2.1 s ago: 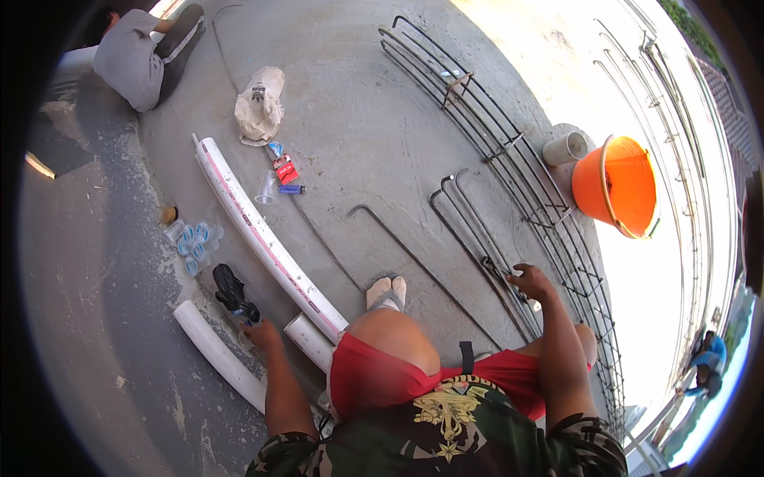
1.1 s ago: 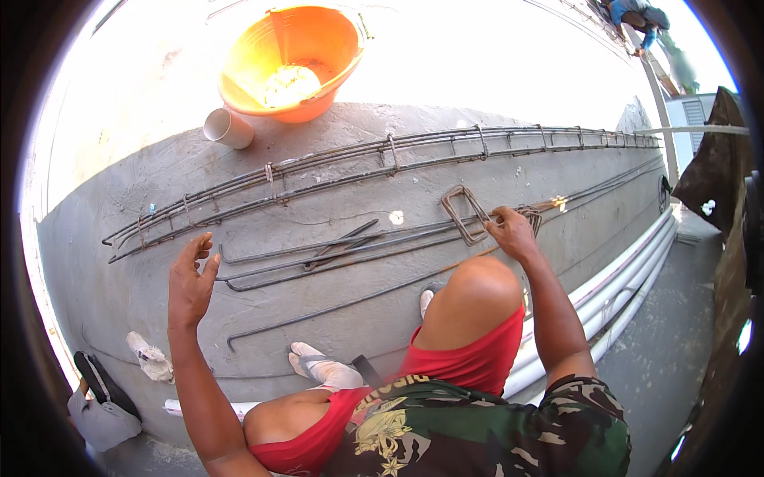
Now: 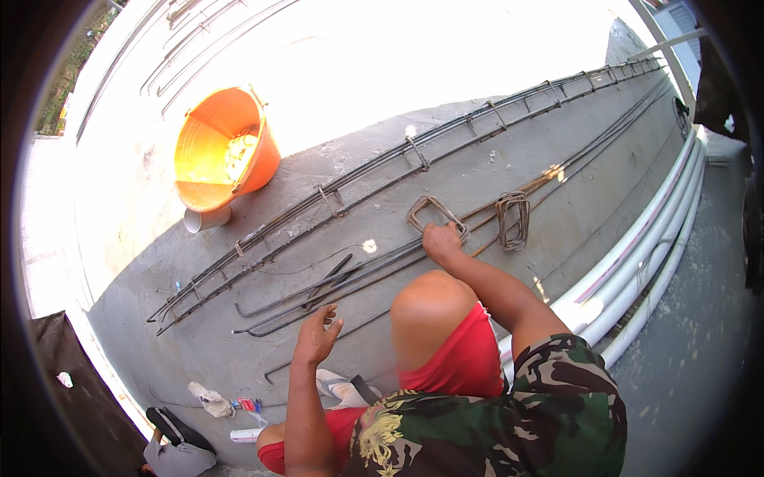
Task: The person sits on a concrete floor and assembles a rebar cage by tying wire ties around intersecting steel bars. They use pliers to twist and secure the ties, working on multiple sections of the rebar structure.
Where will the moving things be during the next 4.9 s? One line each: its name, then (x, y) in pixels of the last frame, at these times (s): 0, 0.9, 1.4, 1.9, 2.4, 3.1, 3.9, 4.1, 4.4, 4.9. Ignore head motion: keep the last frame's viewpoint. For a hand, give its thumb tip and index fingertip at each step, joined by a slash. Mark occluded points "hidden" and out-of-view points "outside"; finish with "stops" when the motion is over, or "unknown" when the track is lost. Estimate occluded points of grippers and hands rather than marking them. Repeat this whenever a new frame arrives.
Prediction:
bundle of rectangular rebar stirrups: (436, 219) (437, 218) (427, 225) (428, 222) (394, 253) (367, 276) (363, 291) (346, 284) (307, 296) (292, 328)
second bundle of rectangular rebar stirrups: (513, 221) (513, 221) (513, 221) (513, 221) (513, 221) (516, 215) (514, 218) (481, 219) (374, 259) (267, 334)
left hand: (340, 322)/(333, 307) (361, 330)/(354, 318) (386, 288)/(382, 280) (398, 270)/(389, 257) (391, 248)/(396, 244) (367, 271)/(368, 267) (358, 286)/(359, 280) (339, 276)/(343, 270) (296, 289)/(301, 280) (278, 329)/(284, 316)
right hand: (431, 237)/(433, 237) (434, 237)/(434, 237) (428, 230)/(429, 237) (429, 242)/(434, 240) (398, 264)/(397, 269) (491, 220)/(509, 211) (508, 226)/(506, 227) (479, 229)/(477, 231) (393, 267)/(394, 266) (295, 335)/(299, 330)

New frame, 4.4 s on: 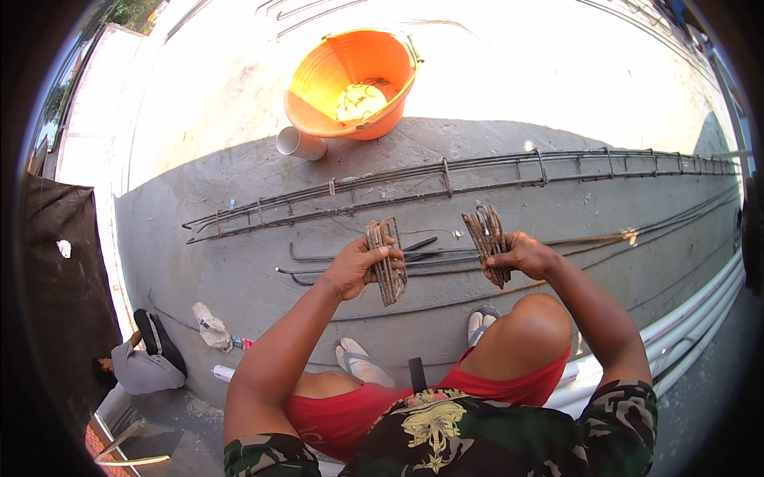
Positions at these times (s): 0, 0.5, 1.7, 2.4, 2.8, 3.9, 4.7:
bundle of rectangular rebar stirrups: (387, 260) (342, 290) (342, 311) (340, 312) (331, 314) (324, 319) (320, 312)
second bundle of rectangular rebar stirrups: (488, 244) (342, 280) (339, 305) (337, 307) (330, 308) (314, 318) (311, 312)
left hand: (386, 248)/(390, 242) (335, 284)/(345, 273) (338, 305)/(349, 296) (331, 312)/(342, 295) (321, 313)/(335, 296) (326, 315)/(337, 306) (318, 313)/(331, 302)
right hand: (488, 261)/(487, 262) (354, 295)/(358, 292) (348, 311)/(349, 307) (347, 312)/(347, 308) (347, 307)/(345, 305) (324, 322)/(326, 319) (320, 314)/(331, 301)

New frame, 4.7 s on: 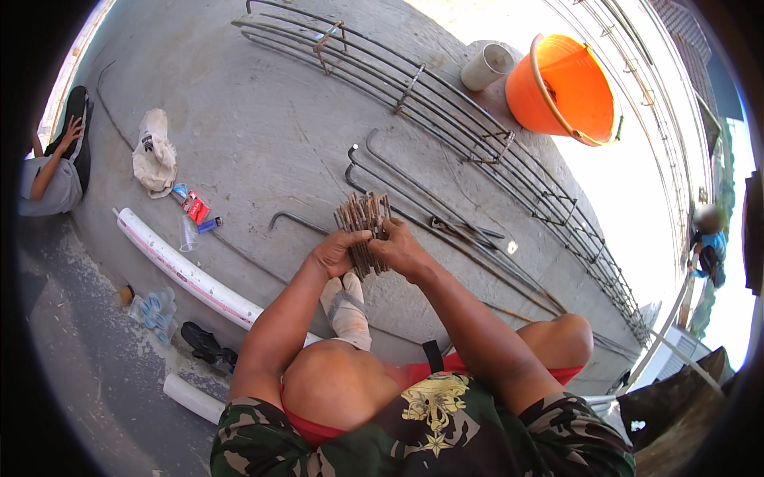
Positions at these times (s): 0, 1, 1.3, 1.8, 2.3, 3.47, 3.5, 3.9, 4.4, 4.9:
bundle of rectangular rebar stirrups: (361, 231) (350, 225) (344, 225) (333, 216) (257, 211) (260, 215) (262, 216) (271, 214) (276, 214) (277, 217)
long-handled pliers: (463, 230) (463, 230) (456, 230) (485, 203) (491, 197) stops
long hooked rebar rods: (472, 249) (465, 243) (452, 240) (452, 240) (452, 240) (443, 233) (443, 234) (438, 231) (431, 226) (442, 234)
long hooked rebar rod: (310, 225) (310, 225) (310, 225) (310, 225) (397, 263) (427, 243) (427, 244) (413, 240) (421, 230) hidden
left hand: (366, 232)/(378, 227) (343, 222)/(354, 214) (336, 222)/(347, 215) (320, 210)/(334, 202) (237, 211)/(250, 198) (243, 212)/(256, 201) (244, 211)/(257, 201) (255, 210)/(268, 200) (259, 210)/(273, 203) (260, 216)/(271, 207)
right hand: (370, 236)/(378, 225) (469, 230)/(471, 222) (464, 237)/(472, 228) (500, 212)/(502, 204) (385, 264)/(393, 252) (448, 252)/(452, 254) (447, 252)/(451, 254) (414, 239)/(417, 237) (417, 230)/(419, 227) (413, 225)/(417, 213)

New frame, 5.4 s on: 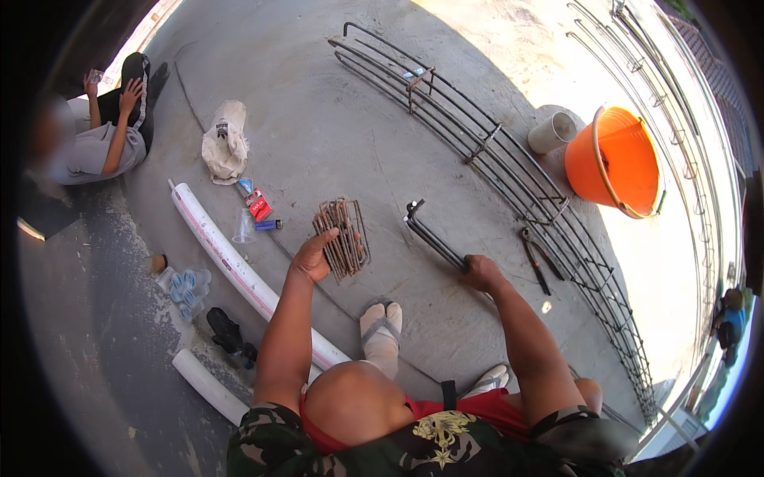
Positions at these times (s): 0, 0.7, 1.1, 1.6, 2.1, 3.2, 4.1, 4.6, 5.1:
bundle of rectangular rebar stirrups: (343, 237) (368, 233) (361, 239) (345, 242) (344, 241) (338, 239) (376, 233) (383, 237) (386, 241)
long hooked rebar rods: (468, 267) (460, 286) (453, 283) (467, 288) (458, 281) (492, 309) (477, 326) (470, 321) (477, 327)
left hand: (334, 231)/(347, 228) (360, 231)/(374, 229) (355, 235)/(367, 233) (337, 237)/(349, 236) (338, 236)/(350, 236) (331, 233)/(344, 233) (386, 246)/(391, 243) (395, 261)/(392, 250) (400, 269)/(395, 253)
right hand: (462, 278)/(467, 266) (457, 296)/(456, 294) (451, 293)/(451, 284) (441, 289)/(447, 262) (430, 263)/(432, 250) (397, 228)/(411, 229) (379, 256)/(389, 248) (383, 259)/(387, 244) (397, 264)/(400, 256)

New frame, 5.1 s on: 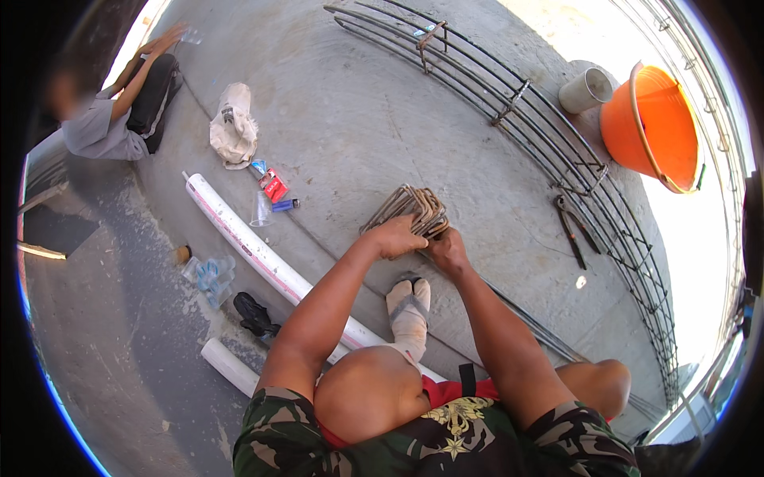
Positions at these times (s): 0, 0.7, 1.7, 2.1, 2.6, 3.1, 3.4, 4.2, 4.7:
bundle of rectangular rebar stirrups: (408, 215) (410, 226) (440, 241) (442, 249) (458, 249) (450, 250) (450, 250) (453, 244) (453, 244)
long hooked rebar rods: (507, 303) (505, 295) (520, 300) (523, 306) (526, 304) (527, 304) (530, 307) (534, 294) (529, 284)
left hand: (424, 245)/(419, 227) (431, 253)/(423, 239) (453, 255)/(457, 253) (450, 264)/(456, 247) (446, 253)/(443, 228) (419, 243)/(408, 233) (421, 227)/(418, 220) (408, 239)/(412, 235) (410, 243)/(410, 241)
right hand: (422, 238)/(424, 228) (462, 273)/(466, 261) (469, 272)/(473, 263) (466, 277)/(468, 268) (466, 273)/(470, 263) (467, 271)/(471, 262) (466, 272)/(470, 262) (481, 249)/(482, 247) (492, 237)/(501, 240)

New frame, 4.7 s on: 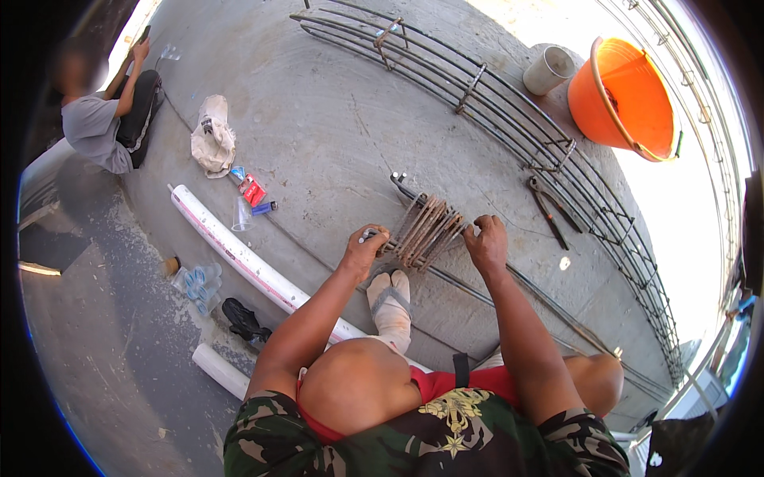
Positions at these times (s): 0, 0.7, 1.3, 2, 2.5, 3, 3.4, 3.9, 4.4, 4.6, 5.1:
bundle of rectangular rebar stirrups: (427, 233) (430, 235) (533, 303) (592, 347) (589, 346) (589, 342) (589, 342) (589, 342) (589, 342) (589, 342) hidden
long hooked rebar rods: (513, 271) (498, 263) (492, 274) (529, 304) (506, 286) (497, 263) (499, 267) (500, 265) (495, 257) (498, 261) (490, 255)
long hooked rebar rod: (466, 287) (447, 279) (467, 300) (485, 323) (487, 312) (469, 295) (466, 290) (466, 291) (456, 283) (459, 284) (479, 293)
left hand: (385, 235)/(385, 233) (384, 236)/(384, 231) (363, 238)/(364, 232) (325, 222)/(329, 224) (343, 223)/(342, 221) (368, 229)/(369, 229) (379, 235)/(377, 233) (387, 246)/(377, 234) (385, 242)/(377, 229) (384, 240)/(379, 229) (382, 237)/(383, 228)
right hand: (466, 223)/(476, 226) (427, 218)/(419, 223) (531, 298)/(528, 298) (591, 344)/(588, 342) (592, 347)/(590, 348) (489, 251)/(490, 250) (485, 262)/(492, 257) (479, 260)/(489, 259) (450, 228)/(458, 228) (454, 228)/(460, 224) (553, 92)/(568, 64)

